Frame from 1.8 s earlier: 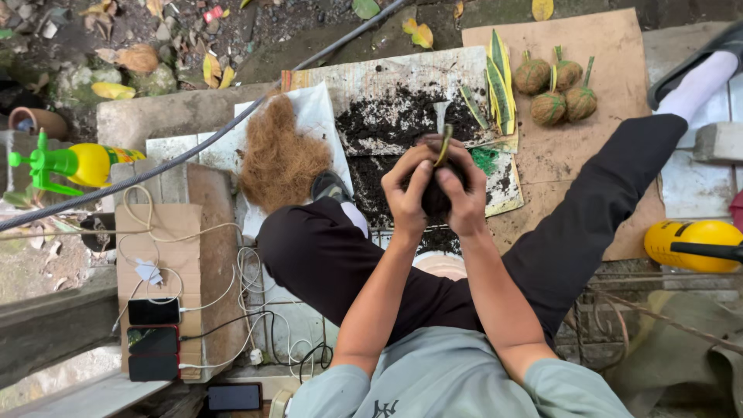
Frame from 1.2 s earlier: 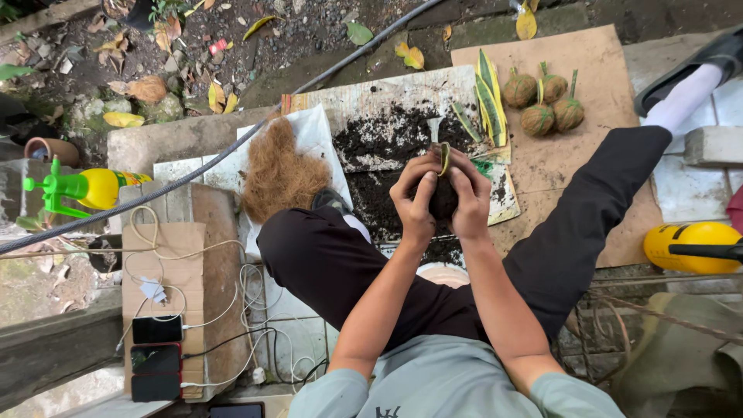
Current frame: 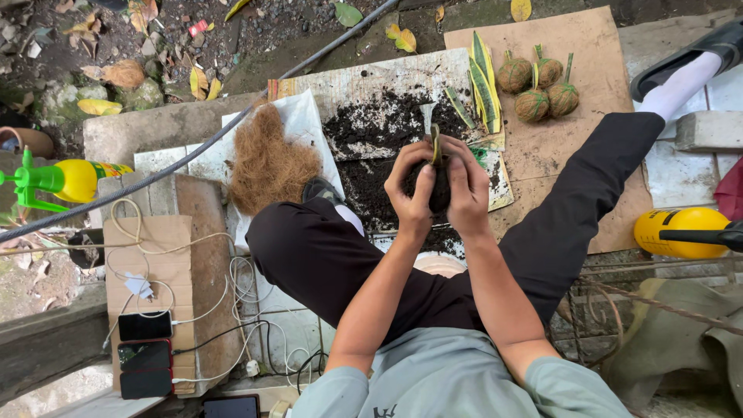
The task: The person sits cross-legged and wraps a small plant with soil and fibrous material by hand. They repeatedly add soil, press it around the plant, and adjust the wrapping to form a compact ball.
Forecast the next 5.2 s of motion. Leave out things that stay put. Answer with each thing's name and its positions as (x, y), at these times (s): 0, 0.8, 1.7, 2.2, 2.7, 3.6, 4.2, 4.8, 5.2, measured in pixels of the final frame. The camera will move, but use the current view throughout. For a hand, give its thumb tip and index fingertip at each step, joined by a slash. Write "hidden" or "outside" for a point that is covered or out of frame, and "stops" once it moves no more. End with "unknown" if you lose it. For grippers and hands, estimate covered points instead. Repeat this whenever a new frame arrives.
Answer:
dark soil ball with snake plant cutting: (432, 183) (422, 172) (433, 168) (431, 170) (429, 168) (434, 173) (434, 177) (439, 188) (436, 185)
left hand: (429, 169)/(433, 159) (383, 146)/(419, 147) (401, 137)/(425, 142) (409, 141)/(426, 143) (404, 141)/(424, 142) (416, 148)/(430, 144) (430, 164)/(431, 151) (438, 176)/(441, 162) (427, 171)/(437, 157)
right hand: (456, 157)/(437, 141) (417, 185)/(425, 143) (424, 186)/(433, 142) (432, 181)/(427, 139) (426, 178)/(417, 153) (443, 174)/(447, 129) (451, 173)/(451, 125) (459, 176)/(437, 147) (467, 170)/(440, 139)

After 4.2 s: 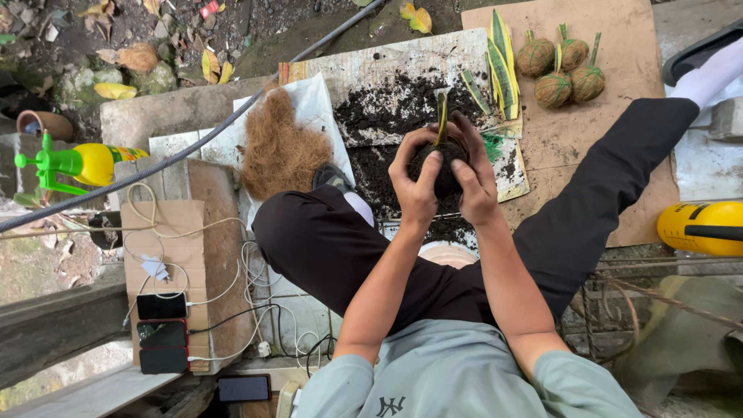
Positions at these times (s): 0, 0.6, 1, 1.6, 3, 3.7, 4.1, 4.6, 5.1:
left hand: (437, 156)/(438, 142) (444, 168)/(448, 153) (433, 162)/(444, 148) (429, 153)/(446, 144) (404, 140)/(446, 145) (397, 138)/(442, 145) (400, 135)/(424, 137) (378, 141)/(422, 133) (439, 141)/(444, 124)
right hand: (458, 165)/(459, 114) (466, 168)/(443, 138) (474, 162)/(447, 130) (456, 188)/(448, 140) (427, 190)/(426, 159) (511, 173)/(477, 128) (447, 168)/(430, 150) (468, 154)/(439, 128) (484, 164)/(466, 113)

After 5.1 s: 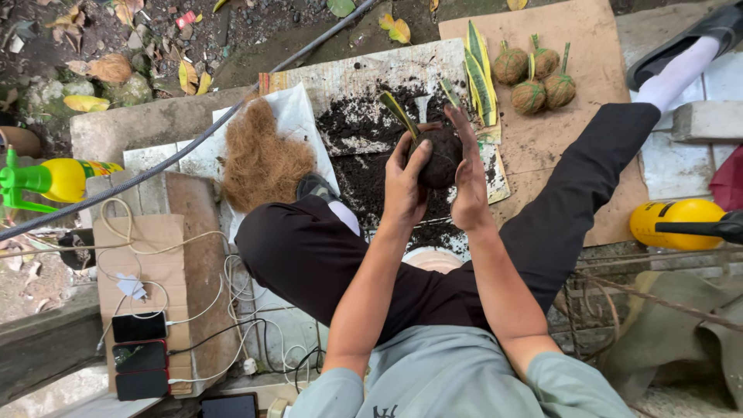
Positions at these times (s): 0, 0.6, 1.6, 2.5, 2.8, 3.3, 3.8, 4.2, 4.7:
dark soil ball with snake plant cutting: (435, 159) (438, 162) (421, 169) (424, 171) stops
left hand: (427, 143)/(432, 126) (427, 154)/(433, 134) (379, 142)/(419, 143) (382, 146)/(420, 144) (384, 146)/(424, 144) (381, 144)/(415, 144) stops
right hand: (472, 164)/(453, 115) (479, 182)/(458, 128) (409, 203)/(413, 163) (420, 190)/(426, 158) (427, 184)/(421, 163) (439, 173)/(425, 152) (442, 175)/(421, 160) (437, 178)/(425, 158) (439, 178)/(418, 163)

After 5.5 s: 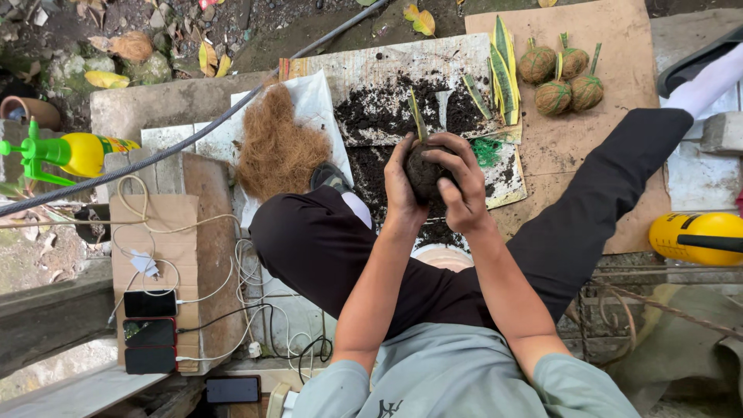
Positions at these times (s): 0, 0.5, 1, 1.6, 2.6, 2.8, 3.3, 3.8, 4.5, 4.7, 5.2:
dark soil ball with snake plant cutting: (432, 171) (436, 171) (447, 179) (450, 183) (486, 173) (485, 167) (476, 168) (447, 175) (452, 178) (449, 174) (430, 168)
left hand: (403, 137)/(420, 138) (408, 141)/(426, 137) (424, 141)/(442, 146) (431, 146)/(450, 150) (508, 185)/(498, 141) (504, 183)/(489, 140) (477, 163)/(474, 135) (435, 161)/(442, 147) (444, 172)/(449, 154) (441, 168)/(433, 151) (379, 148)/(420, 141)
right hand: (441, 179)/(429, 154) (435, 177)/(432, 152) (453, 177)/(450, 152) (456, 180)/(445, 168) (514, 139)/(497, 136) (514, 141)/(495, 136) (512, 146)/(488, 130) (475, 158)/(455, 142) (480, 156)/(462, 144) (478, 160)/(459, 141) (488, 163)/(453, 136)

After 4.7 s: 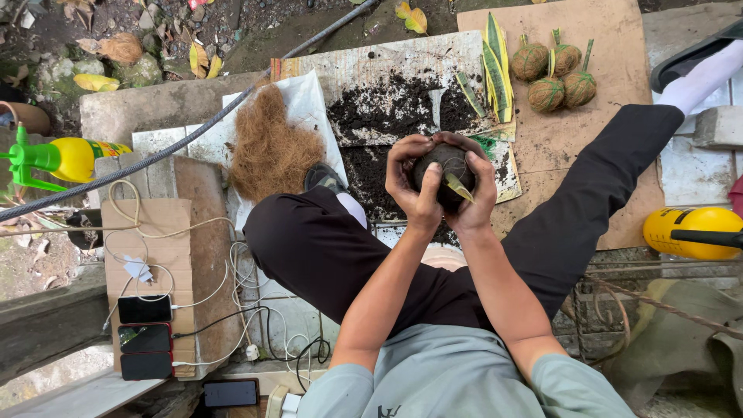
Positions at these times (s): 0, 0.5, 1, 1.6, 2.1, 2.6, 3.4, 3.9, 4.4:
dark soil ball with snake plant cutting: (442, 174) (423, 169) (454, 172) (435, 171) (438, 175) (446, 176) (451, 181) (452, 181) (444, 176)
left hand: (434, 168)/(425, 151) (372, 150)/(412, 142) (415, 147)/(449, 142) (397, 140)/(428, 141) (412, 142)/(432, 145) (431, 152)/(442, 149) (440, 175)/(449, 155) (442, 173)/(450, 155) (443, 157)/(441, 148)
right hand: (471, 160)/(451, 141) (480, 163)/(446, 136) (460, 165)/(455, 137) (418, 190)/(428, 156) (437, 179)/(429, 156) (462, 169)/(457, 133) (455, 177)/(440, 151) (463, 171)/(462, 127) (469, 170)/(458, 128)

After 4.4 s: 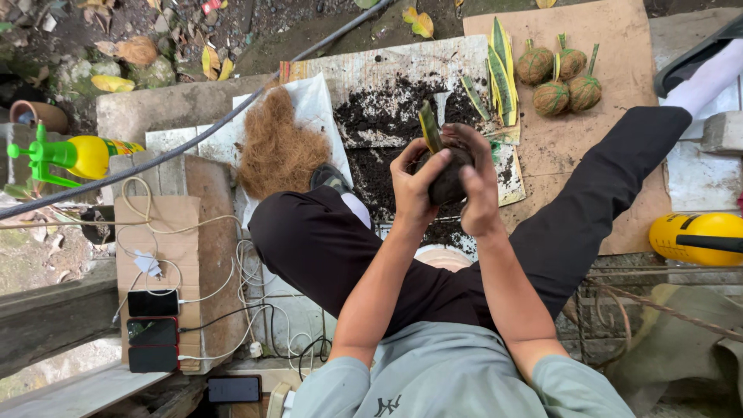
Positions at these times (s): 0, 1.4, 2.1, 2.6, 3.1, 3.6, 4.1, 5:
dark soil ball with snake plant cutting: (445, 174) (438, 179) (439, 177) (444, 180) (443, 176) (459, 176) (459, 178) (421, 166)
left hand: (444, 156)/(442, 147) (405, 137)/(433, 142) (415, 137)/(441, 141) (416, 143)/(437, 152) (412, 145)/(435, 149) (437, 152)/(457, 143) (422, 153)/(455, 146) (393, 141)/(408, 134)
right hand: (468, 168)/(459, 127) (448, 181)/(435, 162) (452, 166)/(441, 153) (427, 180)/(425, 166) (429, 185)/(427, 162) (468, 179)/(466, 150) (479, 178)/(480, 135) (497, 348)/(481, 304)

